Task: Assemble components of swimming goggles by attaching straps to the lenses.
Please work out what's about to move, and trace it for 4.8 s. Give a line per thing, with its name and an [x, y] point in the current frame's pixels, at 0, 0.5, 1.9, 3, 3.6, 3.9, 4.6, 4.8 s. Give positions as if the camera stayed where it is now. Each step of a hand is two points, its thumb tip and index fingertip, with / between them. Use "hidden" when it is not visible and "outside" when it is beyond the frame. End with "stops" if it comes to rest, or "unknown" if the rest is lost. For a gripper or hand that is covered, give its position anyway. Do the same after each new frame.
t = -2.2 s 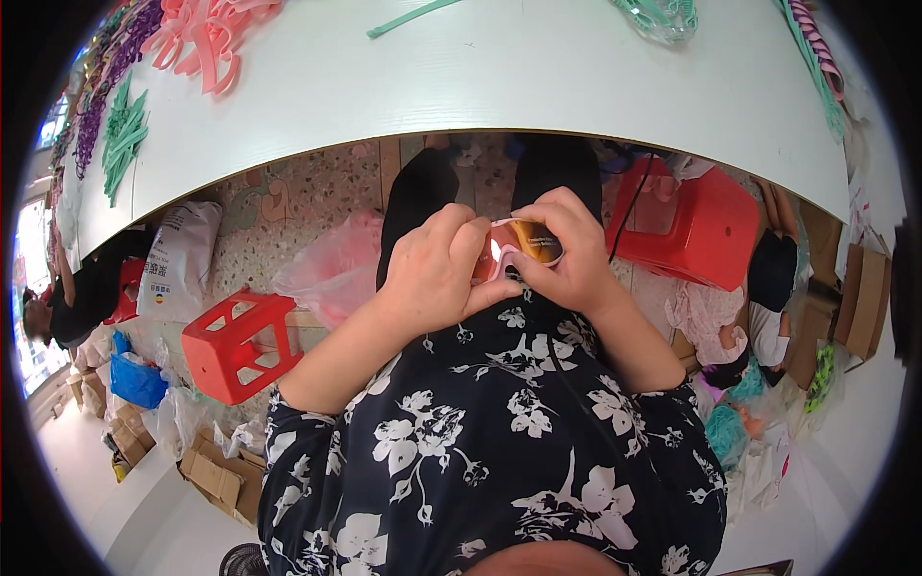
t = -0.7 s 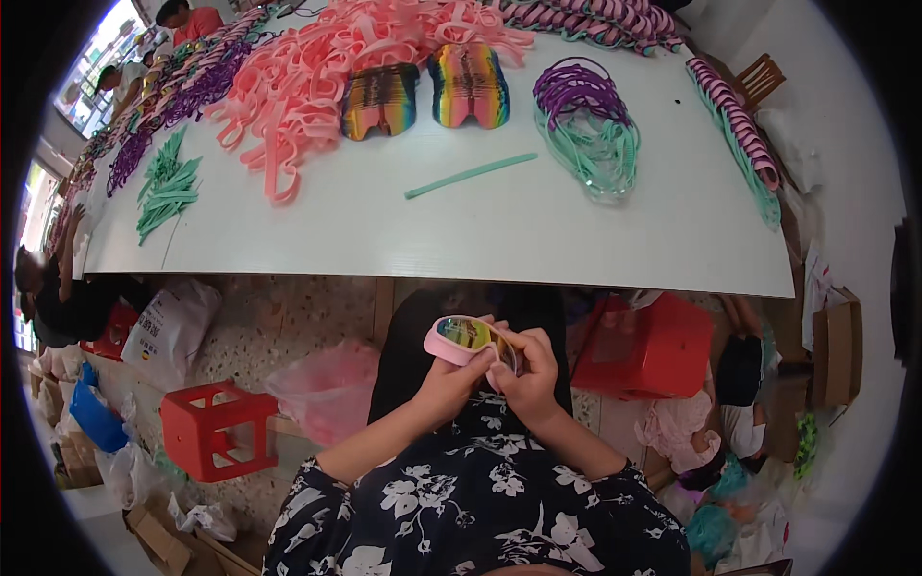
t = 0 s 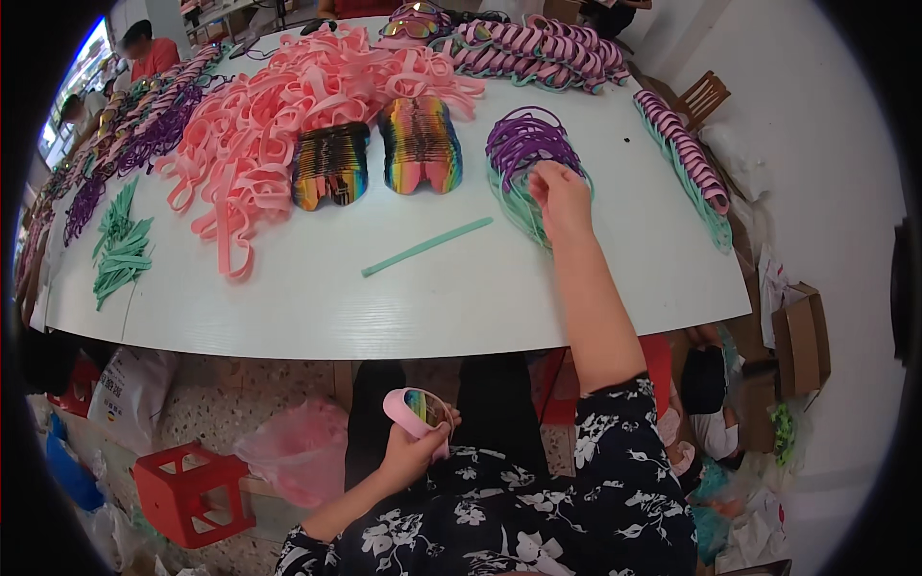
mirrored lens with pink gasket: [421, 416] [417, 421] [454, 422] [434, 401] [483, 430] [482, 431] [491, 434] [490, 433]
purple goggle frame with green strap: hidden [555, 174] [458, 417] [434, 401] [488, 436] [485, 429] stops
left hand: [442, 425]/[441, 406] [440, 431]/[440, 411] [478, 439]/[481, 420] [442, 411]/[450, 398] [485, 420]/[468, 389] [487, 424]/[473, 396] [494, 432]/[491, 405] [493, 434]/[487, 405]
right hand: [532, 166]/[530, 167] [571, 138]/[568, 141] [495, 427]/[490, 407] [473, 405]/[472, 398] [481, 414]/[478, 405] [491, 397]/[493, 378] [506, 432]/[507, 419] [503, 432]/[499, 413]

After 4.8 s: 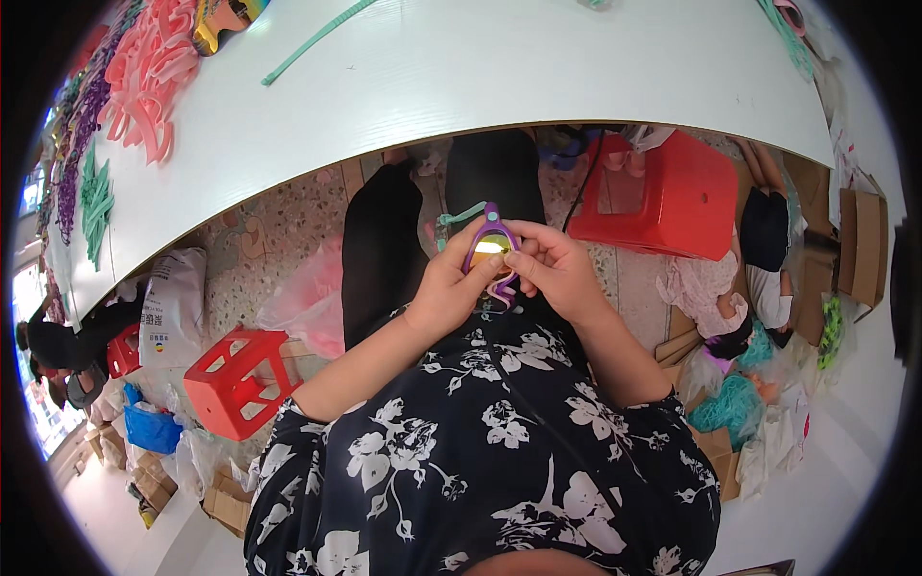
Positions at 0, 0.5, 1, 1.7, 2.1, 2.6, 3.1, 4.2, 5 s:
mirrored lens with pink gasket: [493, 259] [490, 259] [489, 262] [501, 256] [490, 247] [503, 249] [477, 216] [503, 257] [514, 261]
purple goggle frame with green strap: [493, 252] [490, 251] [491, 253] [503, 249] [489, 240] [504, 246] [477, 218] [505, 247] [516, 248]
left hand: [496, 261]/[491, 220] [473, 261]/[468, 246] [467, 253]/[468, 247] [481, 252]/[480, 247] [474, 276]/[461, 272] [491, 260]/[477, 249] [421, 214]/[408, 197] [483, 236]/[494, 214] [505, 231]/[501, 236]
right hand: [509, 258]/[505, 230] [506, 250]/[499, 227] [507, 259]/[502, 236] [506, 224]/[511, 226] [497, 274]/[513, 246] [524, 260]/[517, 219] [507, 242]/[509, 184] [520, 228]/[519, 226] [519, 243]/[522, 236]

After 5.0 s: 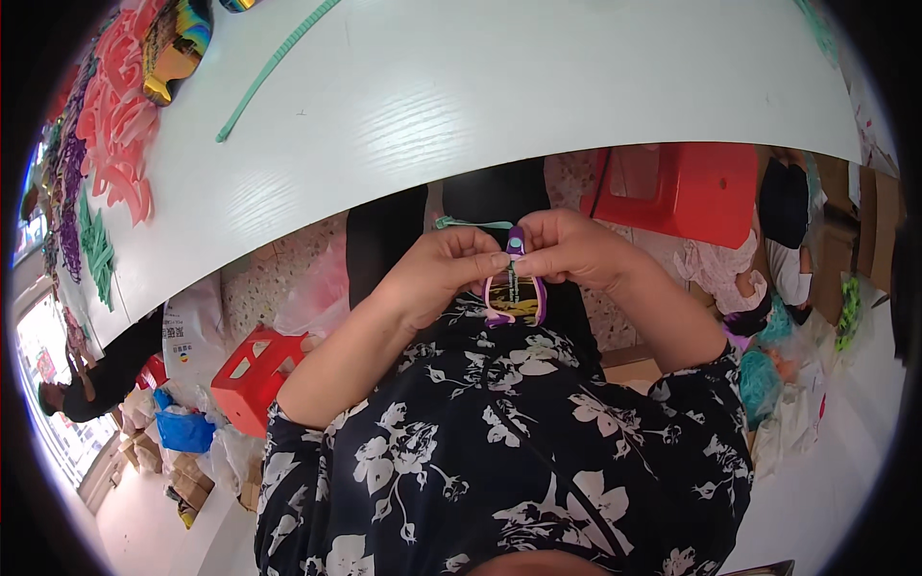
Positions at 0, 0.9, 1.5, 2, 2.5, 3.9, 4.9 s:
mirrored lens with pink gasket: [513, 288] [509, 308] [506, 279] [503, 274] [481, 301] [475, 309] [488, 310]
purple goggle frame with green strap: [514, 274] [509, 294] [504, 273] [503, 271] [481, 306] [475, 311] [488, 310]
left hand: [501, 258]/[499, 260] [503, 282]/[497, 278] [488, 276]/[479, 278] [490, 288]/[471, 272] [467, 303]/[468, 252] [466, 338]/[448, 303] [476, 334]/[469, 291]
right hand: [518, 269]/[521, 258] [509, 293]/[495, 272] [516, 290]/[519, 249] [503, 274]/[504, 236] [490, 274]/[489, 244] [496, 325]/[496, 285] [493, 329]/[502, 291]

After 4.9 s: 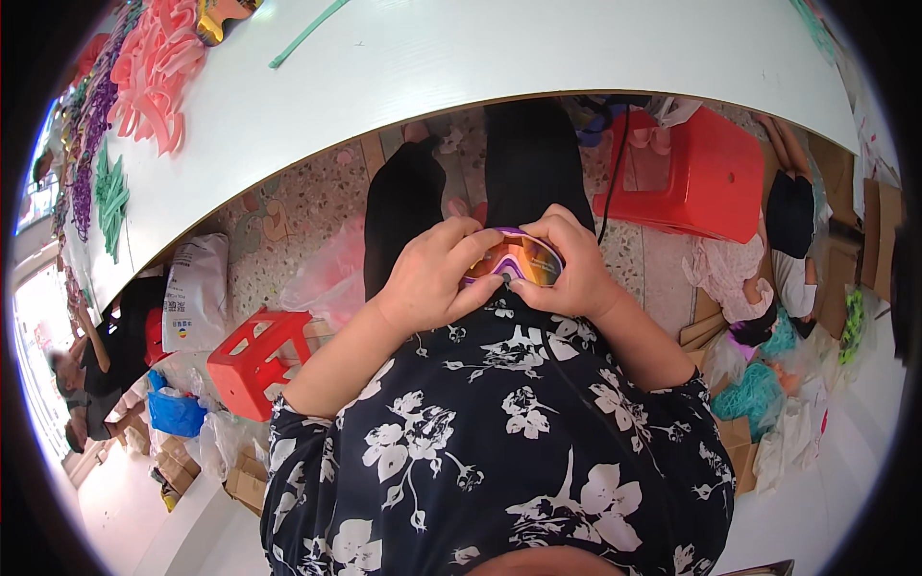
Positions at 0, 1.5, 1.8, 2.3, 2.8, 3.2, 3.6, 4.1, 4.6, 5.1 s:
mirrored lens with pink gasket: [511, 258] [504, 271] [501, 279] [507, 265] [509, 261] [458, 247] [478, 285] outside outside hidden
purple goggle frame with green strap: [511, 258] [504, 273] [501, 280] [508, 266] [509, 264] [461, 247] [483, 290] outside outside hidden
left hand: [498, 283]/[495, 236] [495, 308]/[482, 245] [492, 309]/[483, 250] [499, 286]/[487, 239] [501, 276]/[490, 237] [437, 261]/[439, 216] [419, 279]/[459, 227] [378, 97]/[377, 68] [388, 106]/[379, 89] [404, 93]/[394, 76]
right hand: [516, 280]/[527, 239] [516, 295]/[511, 241] [528, 307]/[517, 245] [510, 279]/[519, 237] [512, 272]/[517, 235] [517, 217]/[509, 184] [427, 208]/[408, 184] outside outside outside

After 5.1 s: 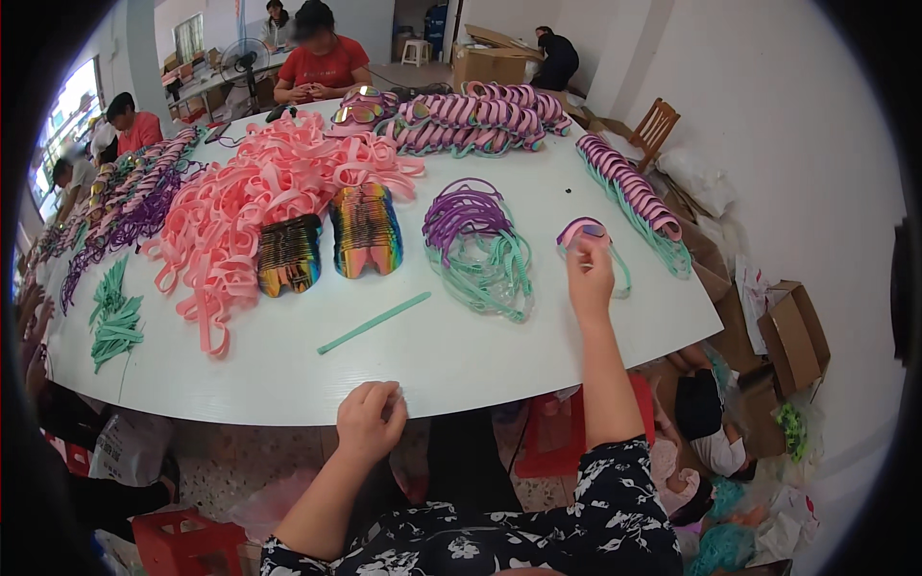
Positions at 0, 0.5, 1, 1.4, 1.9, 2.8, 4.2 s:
pink silicone gasket: [213, 333] [213, 333] [213, 333] [210, 331] [237, 356] [245, 344] [365, 430]
rainbow mirrored lens: hidden hidden hidden hidden hidden [303, 259] [442, 423]
left hand: [396, 400]/[393, 389] [398, 399]/[398, 393] [284, 378]/[278, 368] [219, 352]/[214, 345] [215, 358]/[228, 359] [227, 347]/[239, 351] [319, 412]/[324, 428]
right hand: [568, 255]/[577, 245] [396, 302]/[398, 293] [380, 296]/[377, 290] [374, 298]/[372, 293] [335, 303]/[331, 294] [314, 264]/[312, 243] [453, 426]/[429, 402]

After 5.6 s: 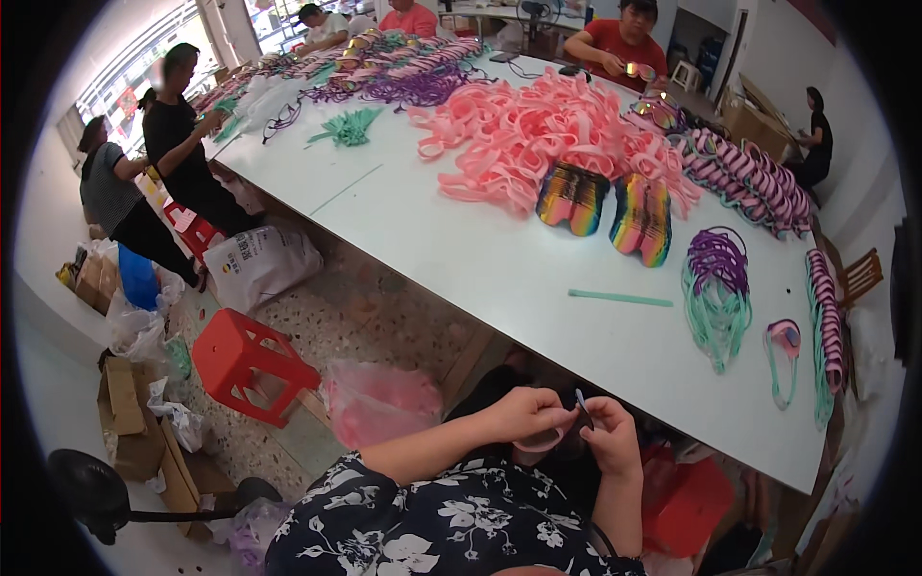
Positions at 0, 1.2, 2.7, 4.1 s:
pink silicone gasket: [545, 431] [556, 400] [559, 410] [552, 412]
rainbow mirrored lens: [582, 410] [573, 409] [573, 414] [563, 417]
left hand: [564, 413]/[559, 414] [557, 381]/[559, 391] [559, 386]/[561, 396] [550, 390]/[558, 392]

